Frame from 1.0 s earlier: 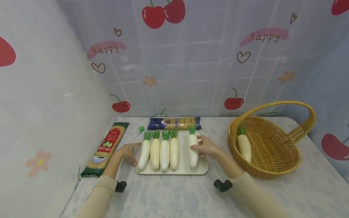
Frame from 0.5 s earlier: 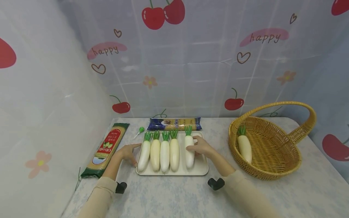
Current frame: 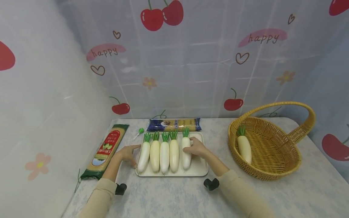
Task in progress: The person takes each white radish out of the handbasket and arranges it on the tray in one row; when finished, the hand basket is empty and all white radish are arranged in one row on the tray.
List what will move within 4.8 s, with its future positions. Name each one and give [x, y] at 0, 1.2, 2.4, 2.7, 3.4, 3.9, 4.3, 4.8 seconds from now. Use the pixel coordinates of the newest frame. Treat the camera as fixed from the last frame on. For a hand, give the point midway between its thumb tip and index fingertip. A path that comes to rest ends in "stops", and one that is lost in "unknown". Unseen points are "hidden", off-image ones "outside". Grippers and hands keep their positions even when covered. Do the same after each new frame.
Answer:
right hand: [188, 144] [202, 147] [254, 138] [255, 138] [245, 135] [240, 140] [241, 145] [247, 144]

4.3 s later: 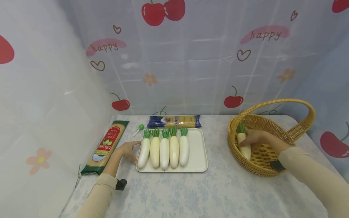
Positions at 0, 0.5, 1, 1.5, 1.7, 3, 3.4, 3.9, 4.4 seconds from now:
cream-white radish with green top: [245, 145] [250, 146] [258, 137] [267, 144] [268, 150] [224, 169] [210, 158] [200, 150] [194, 150]
right hand: [241, 142] [247, 141] [257, 129] [267, 133] [270, 139] [224, 157] [211, 148] [202, 142] [196, 142]

